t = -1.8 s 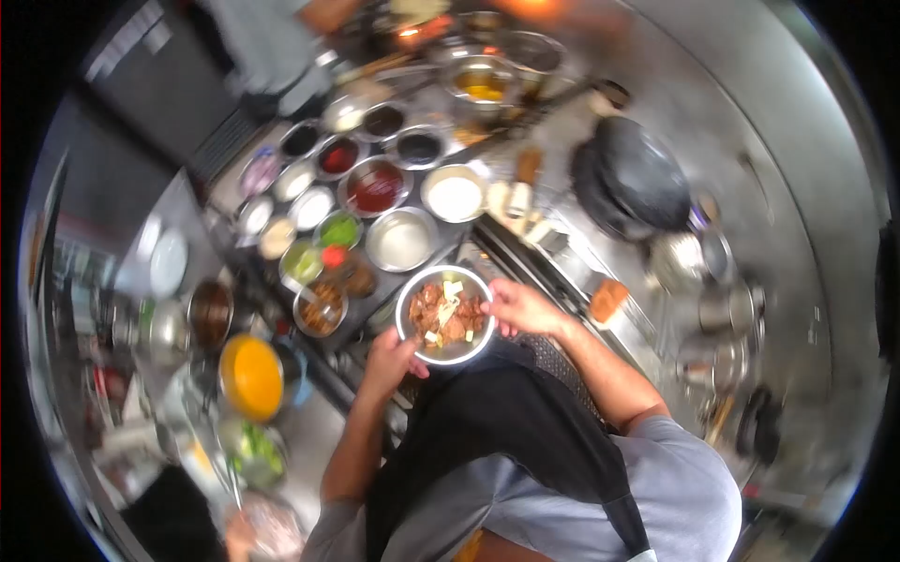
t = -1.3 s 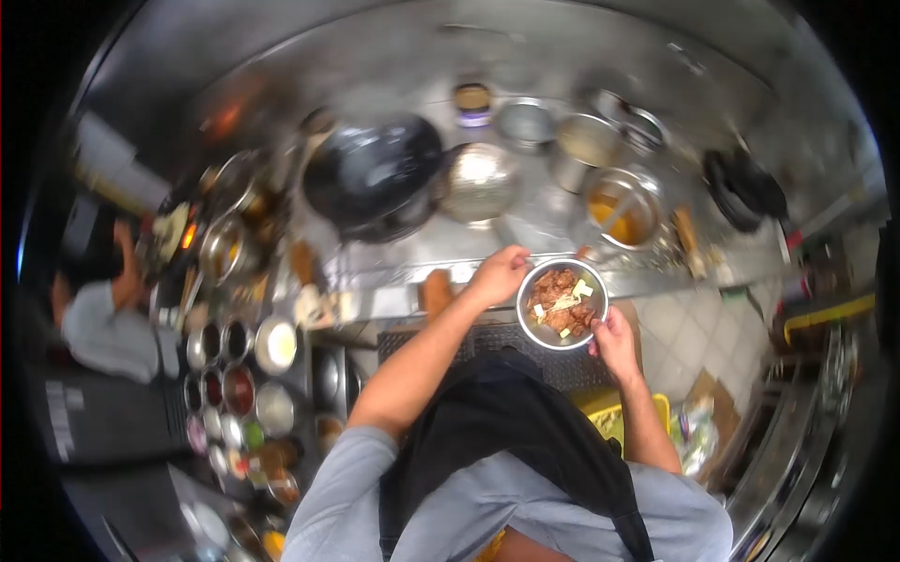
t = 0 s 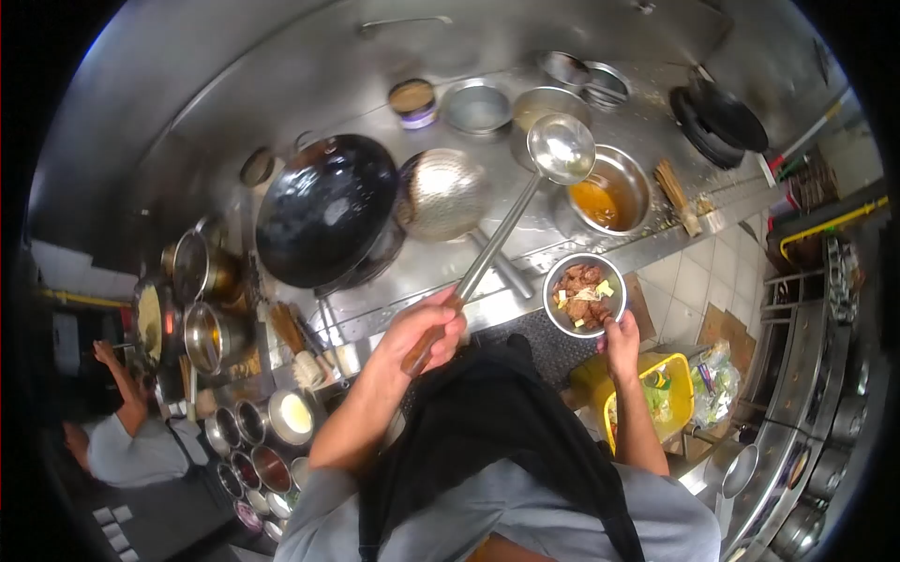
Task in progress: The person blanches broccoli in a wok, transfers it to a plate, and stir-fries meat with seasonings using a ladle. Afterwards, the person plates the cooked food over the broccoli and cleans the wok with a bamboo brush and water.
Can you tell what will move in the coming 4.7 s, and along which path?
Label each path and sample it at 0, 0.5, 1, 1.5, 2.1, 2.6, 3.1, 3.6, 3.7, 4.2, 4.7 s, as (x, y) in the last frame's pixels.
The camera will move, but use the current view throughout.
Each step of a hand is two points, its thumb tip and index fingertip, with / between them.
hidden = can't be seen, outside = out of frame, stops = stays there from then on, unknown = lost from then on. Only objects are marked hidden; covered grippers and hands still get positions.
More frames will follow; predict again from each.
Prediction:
small steel bowl: (584, 295) (344, 199) (318, 180) (356, 168) (377, 187) (380, 186) (473, 191) (643, 523) (617, 552) hidden hidden
long steel ladle with wooden handle: (509, 222) (264, 276) (241, 308) (200, 470) (245, 509) (220, 504) (237, 352) (354, 173) (413, 144) (530, 133) (522, 120)
left hand: (449, 307)/(468, 284) (288, 349)/(285, 323) (295, 391)/(277, 369) (289, 502)/(273, 493) (288, 504)/(282, 500) (279, 525)/(270, 514) (280, 419)/(263, 393) (340, 246)/(342, 213) (390, 207)/(401, 181) (512, 163)/(501, 146) (499, 139)/(495, 142)
right hand: (608, 315)/(605, 310) (363, 197)/(374, 204) (332, 189)/(335, 185) (374, 172)/(379, 170) (401, 193)/(404, 192) (404, 194)/(410, 192) (492, 215)/(494, 215) (628, 528)/(627, 521) (603, 554)/(603, 547) (623, 509)/(611, 496) (648, 415)/(633, 413)

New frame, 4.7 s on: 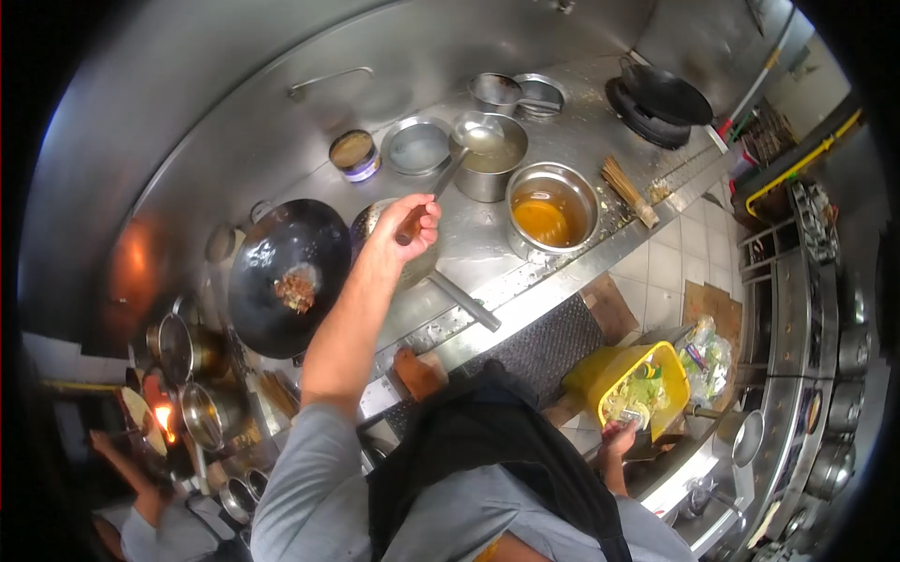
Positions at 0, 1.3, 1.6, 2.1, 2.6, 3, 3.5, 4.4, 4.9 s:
long steel ladle with wooden handle: (450, 171) (247, 386) (265, 392) (280, 528) (279, 550) (284, 559) (287, 559) outside outside
left hand: (431, 195)/(427, 199) (306, 433)/(292, 414) (288, 544)/(284, 538) outside outside outside outside outside outside
right hand: (638, 415)/(623, 417) (282, 421)/(284, 415) (339, 416)/(323, 404) (323, 540)/(320, 533) outside/(314, 558) outside stops

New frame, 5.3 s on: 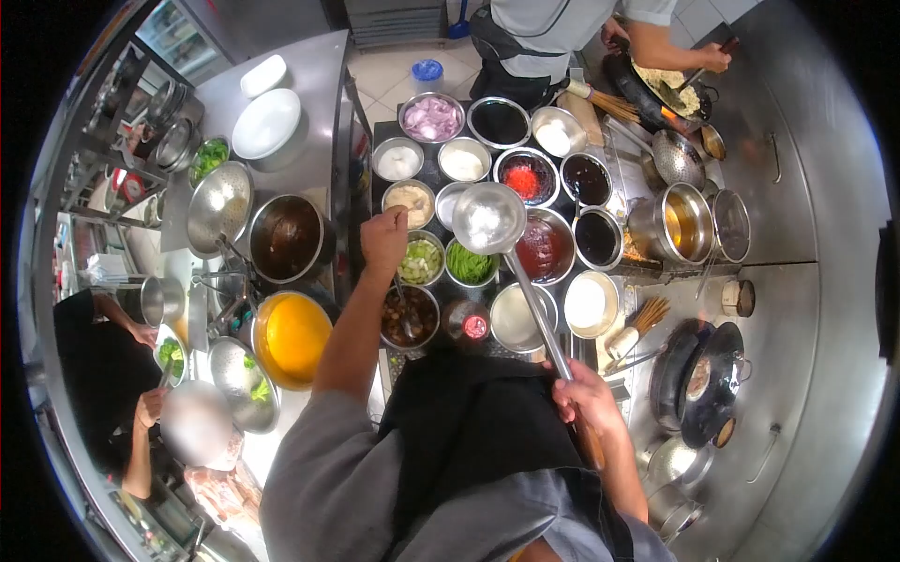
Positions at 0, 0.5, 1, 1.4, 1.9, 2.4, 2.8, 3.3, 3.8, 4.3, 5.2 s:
long steel ladle with wooden handle: (529, 292) (535, 298) (528, 293) (530, 294) (516, 288) (699, 368) (712, 440) (703, 431) (711, 448) (708, 449) (711, 434)
sauce bottle with red cap: (470, 322) (470, 322) (470, 322) (470, 322) (470, 322) (470, 322) (466, 326) (473, 322) (696, 372) (731, 388) (688, 391)
left hand: (405, 208)/(403, 205) (380, 213)/(382, 211) (388, 210)/(387, 208) (381, 215)/(385, 213) (383, 216)/(384, 207) (428, 274)/(441, 243) (451, 343)/(429, 303) (488, 317)/(445, 305) (664, 377)/(692, 347) (727, 392)/(736, 386) (668, 406)/(683, 375)
right hand: (558, 380)/(547, 364) (563, 387)/(553, 369) (556, 379)/(546, 362) (557, 381)/(547, 364) (547, 366)/(537, 351) (667, 452)/(669, 431) (681, 459)/(694, 458) (685, 445)/(685, 441) (686, 471)/(690, 461) (685, 474)/(688, 463) (681, 459)/(696, 452)

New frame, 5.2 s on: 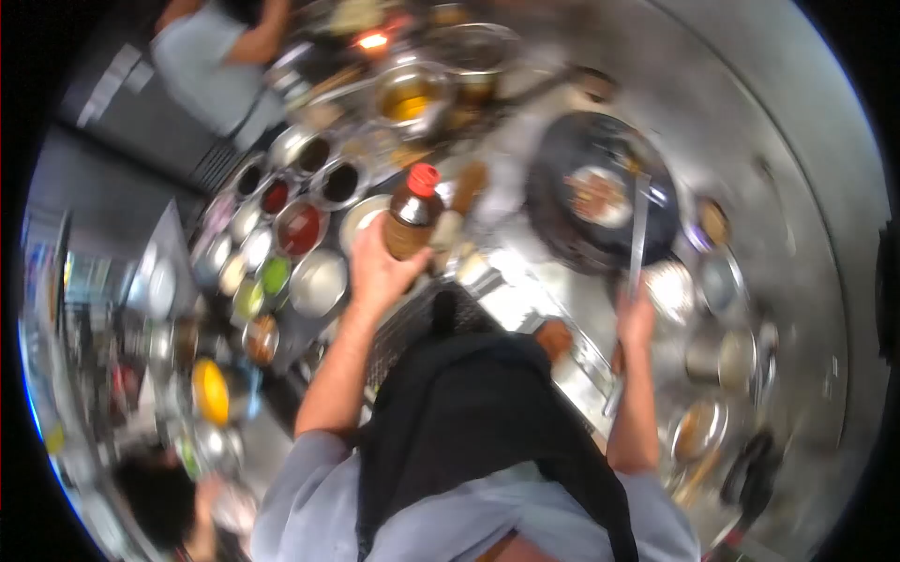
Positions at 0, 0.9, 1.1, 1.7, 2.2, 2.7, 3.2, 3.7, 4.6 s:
long steel ladle with wooden handle: (638, 232) (351, 205) (345, 207) (336, 202) (328, 195) (327, 182) (307, 167) (310, 159) (611, 234)
sauce bottle with red cap: (411, 215) (266, 323) stops
small metal sauce spoon: hidden hidden hidden hidden (305, 175) (296, 174) (287, 165) (302, 169) hidden
left hand: (424, 248)/(386, 208) (264, 341)/(257, 320) (229, 294)/(226, 280) (257, 216)/(259, 206) (304, 188)/(303, 175) (283, 168)/(290, 167) (271, 167)/(278, 165) (296, 176)/(295, 169) (399, 230)/(407, 221)
right hand: (624, 290)/(642, 268) (375, 258)/(375, 234) (363, 257)/(367, 232) (345, 256)/(359, 234) (335, 260)/(350, 234) (330, 241)/(348, 221) (312, 205)/(323, 190) (323, 213)/(331, 203) (602, 284)/(618, 262)

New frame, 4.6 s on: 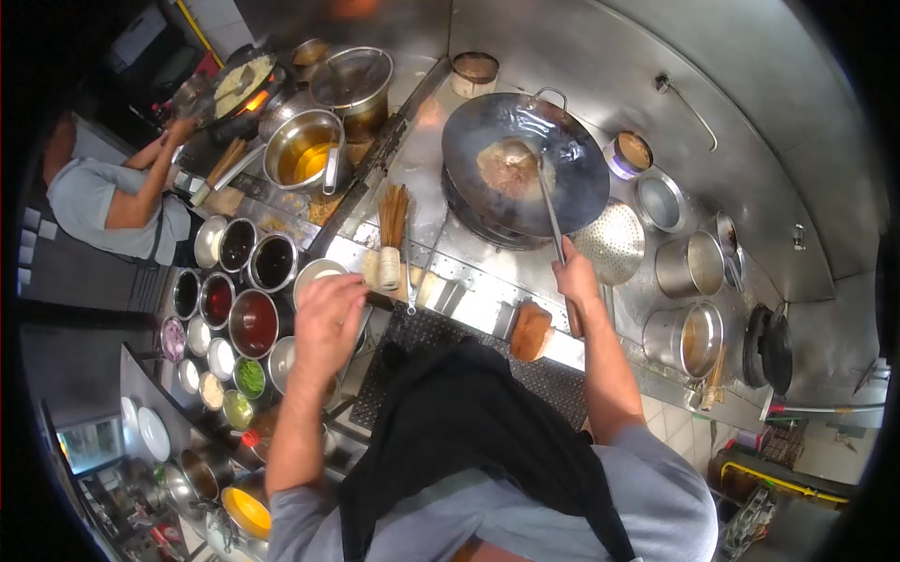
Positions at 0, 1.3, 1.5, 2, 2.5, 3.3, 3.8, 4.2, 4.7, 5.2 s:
long steel ladle with wooden handle: (548, 207) (170, 358) (173, 356) (169, 357) (194, 287) (501, 178) (479, 201) (480, 192) (475, 173) (522, 218)
large black wok: (526, 164) (526, 164) (526, 164) (526, 164) (526, 164) (526, 164) (529, 177) (524, 195) (529, 170) (523, 168)
left hand: (358, 297)/(362, 286) (198, 402)/(197, 390) (199, 396)/(201, 389) (196, 400)/(196, 388) (217, 415)/(204, 381) (470, 238)/(467, 207) (392, 245)/(412, 213) (396, 257)/(412, 224) (436, 229)/(437, 205) (522, 254)/(523, 239)
right hand: (558, 256)/(565, 230) (457, 379)/(458, 364) (471, 381)/(474, 364) (457, 376)/(462, 358) (481, 376)/(489, 360) (542, 316)/(552, 297) (500, 235)/(505, 239) (481, 288)/(488, 294) (497, 234)/(502, 239) (514, 286)/(504, 281)

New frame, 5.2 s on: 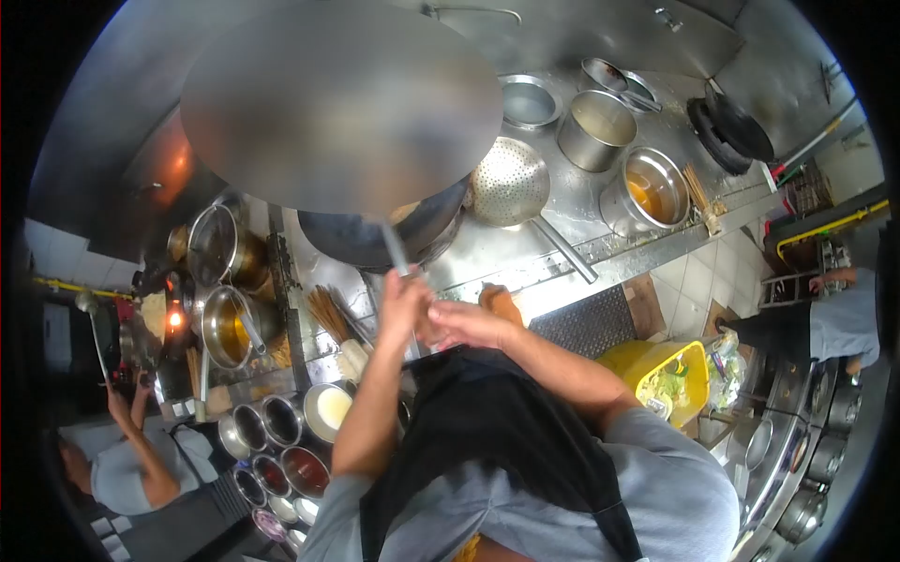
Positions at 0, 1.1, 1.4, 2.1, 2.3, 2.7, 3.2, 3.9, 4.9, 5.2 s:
long steel ladle with wooden handle: (395, 250) (578, 134) (579, 130) (346, 450) (347, 484) (352, 469) (355, 479) (358, 481) (345, 436) (364, 276)
left hand: (420, 277)/(412, 263) (485, 360)/(479, 352) (508, 330)/(504, 319) (416, 506)/(385, 489) (405, 522)/(373, 513) (412, 514)/(382, 505) (404, 522)/(381, 509) (411, 517)/(387, 504) (399, 508)/(373, 477) (386, 347)/(362, 318)
right hand: (430, 313)/(423, 312) (601, 175)/(594, 171) (604, 203)/(603, 197) (425, 396)/(432, 399) (370, 411)/(377, 415) (347, 410)/(353, 412) (350, 408)/(353, 411) (370, 404)/(375, 404) (498, 318)/(509, 306) (493, 315)/(498, 291)

